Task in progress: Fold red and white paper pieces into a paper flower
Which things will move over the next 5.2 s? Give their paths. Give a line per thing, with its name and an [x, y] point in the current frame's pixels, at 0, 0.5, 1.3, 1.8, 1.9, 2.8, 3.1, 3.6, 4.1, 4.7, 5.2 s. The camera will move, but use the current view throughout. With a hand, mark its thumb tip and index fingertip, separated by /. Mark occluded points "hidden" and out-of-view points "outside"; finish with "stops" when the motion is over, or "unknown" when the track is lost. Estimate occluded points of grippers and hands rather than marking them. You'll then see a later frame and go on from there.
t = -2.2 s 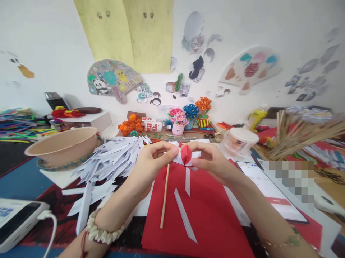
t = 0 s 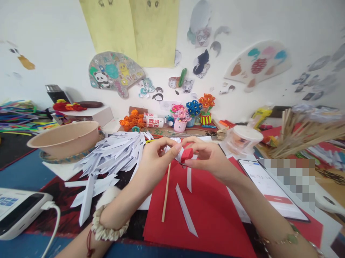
red and white folded paper flower: [187, 155] [179, 146] [188, 140] [191, 143] [191, 144] [189, 147] [190, 148] [190, 147] [191, 146] stops
left hand: [185, 145]/[181, 154] [176, 138]/[175, 147] [183, 143]/[177, 137] [186, 147]/[177, 146] [185, 146]/[177, 143] [189, 150]/[184, 155] [189, 147]/[186, 154] [189, 150]/[185, 154] [188, 148]/[188, 153] [188, 151]/[184, 154] [187, 150]/[188, 151]
right hand: [183, 164]/[184, 162] [181, 166]/[179, 141] [187, 151]/[186, 141] [187, 155]/[188, 145] [187, 155]/[188, 146] [186, 159]/[191, 150] [187, 161]/[188, 150] [188, 156]/[191, 149] [189, 155]/[193, 148] stops

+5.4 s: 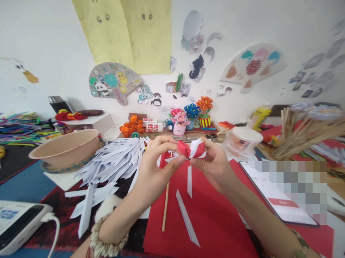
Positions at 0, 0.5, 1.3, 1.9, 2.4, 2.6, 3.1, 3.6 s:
red and white folded paper flower: [190, 150] [189, 151] [188, 154] [189, 155] [188, 162] [186, 168] [174, 157] [184, 161]
left hand: [186, 156]/[185, 155] [185, 151]/[185, 158] [189, 159]/[185, 160] [188, 159]/[184, 160] [183, 160]/[184, 145] [182, 161]/[191, 160] [168, 149]/[176, 150] [171, 157]/[181, 157]
right hand: [188, 159]/[192, 153] [187, 162]/[191, 155] [186, 168]/[191, 158] [188, 168]/[193, 159] [202, 167]/[179, 146] [196, 165]/[174, 150] [175, 195]/[179, 147] [194, 162]/[186, 150]

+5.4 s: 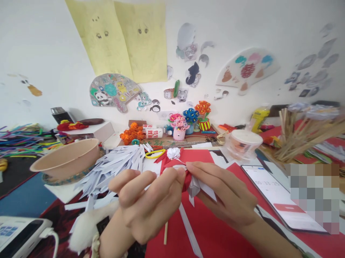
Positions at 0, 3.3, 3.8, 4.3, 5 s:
red and white folded paper flower: [188, 178] [191, 179] [188, 177] [183, 160] [185, 160]
left hand: [172, 175]/[176, 188] [163, 186]/[188, 185] [175, 172]/[183, 173] [176, 153]/[179, 155] [182, 157]/[178, 160]
right hand: [197, 178]/[188, 172] [204, 181]/[194, 180] [202, 174]/[189, 170] [185, 155]/[188, 159] [186, 157]/[186, 157]

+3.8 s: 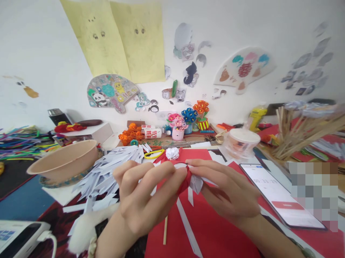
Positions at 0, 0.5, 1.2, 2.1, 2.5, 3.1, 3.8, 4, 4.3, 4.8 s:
red and white folded paper flower: [187, 177] [182, 160] [184, 160] [183, 164] [181, 166] [188, 177] [191, 195] [190, 184] [177, 161] [177, 163]
left hand: [173, 172]/[181, 173] [174, 153]/[178, 155] [180, 157]/[176, 160] [174, 161]/[178, 159] [173, 159]/[176, 166] [184, 172]/[185, 162] [189, 175]/[190, 184] [185, 171]/[182, 182] [172, 154]/[171, 166] [173, 157]/[175, 167]
right hand: [200, 173]/[187, 170] [183, 155]/[186, 159] [184, 156]/[184, 157] [176, 170]/[172, 174] [176, 172]/[180, 182] [186, 173]/[193, 191] [186, 191]/[204, 196] [181, 173]/[186, 196] [197, 149]/[180, 149] [186, 163]/[184, 157]

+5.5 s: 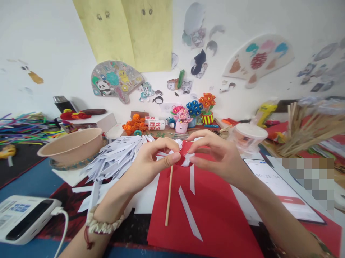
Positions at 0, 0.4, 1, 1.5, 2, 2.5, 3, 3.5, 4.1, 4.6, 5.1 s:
red and white folded paper flower: [183, 156] [182, 158] [179, 146] [182, 146] [177, 151] [179, 155] [181, 153] [185, 151] [185, 150] [185, 160] [181, 155]
left hand: [185, 155]/[179, 163] [186, 157]/[181, 165] [175, 140]/[173, 150] [177, 146]/[175, 143] [176, 146]/[173, 152] [177, 147]/[178, 152] [179, 146]/[178, 153] [181, 150]/[181, 154] [175, 147]/[177, 142] [178, 150]/[180, 152] [174, 151]/[175, 155]
right hand: [191, 159]/[190, 156] [186, 159]/[188, 163] [178, 160]/[185, 133] [185, 158]/[188, 137] [180, 158]/[182, 141] [184, 157]/[181, 159] [185, 153]/[181, 161] [190, 150]/[188, 156] [189, 151]/[190, 160] [186, 165]/[183, 167] [184, 152]/[181, 148]

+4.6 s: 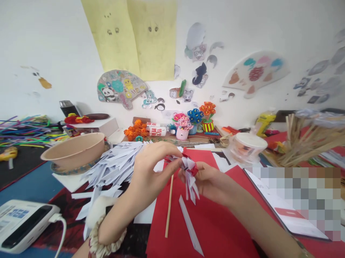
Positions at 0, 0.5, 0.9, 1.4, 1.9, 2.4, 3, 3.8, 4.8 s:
red and white folded paper flower: [188, 168] [183, 163] [185, 164] [186, 164] [187, 165] [183, 168] [183, 164] [182, 159] [185, 157]
left hand: [181, 158]/[182, 161] [176, 159]/[177, 162] [176, 158]/[180, 155] [177, 159]/[183, 159] [177, 159]/[182, 159] [173, 159]/[179, 158] [174, 157]/[179, 154] [171, 155]/[174, 153] [179, 157]/[181, 155]
right hand: [188, 174]/[185, 175] [186, 160]/[183, 156] [189, 158]/[186, 160] [197, 158]/[193, 160] [197, 157]/[194, 160] [193, 164]/[189, 167] [188, 162]/[187, 152] [186, 165]/[183, 161] [191, 160]/[191, 161]

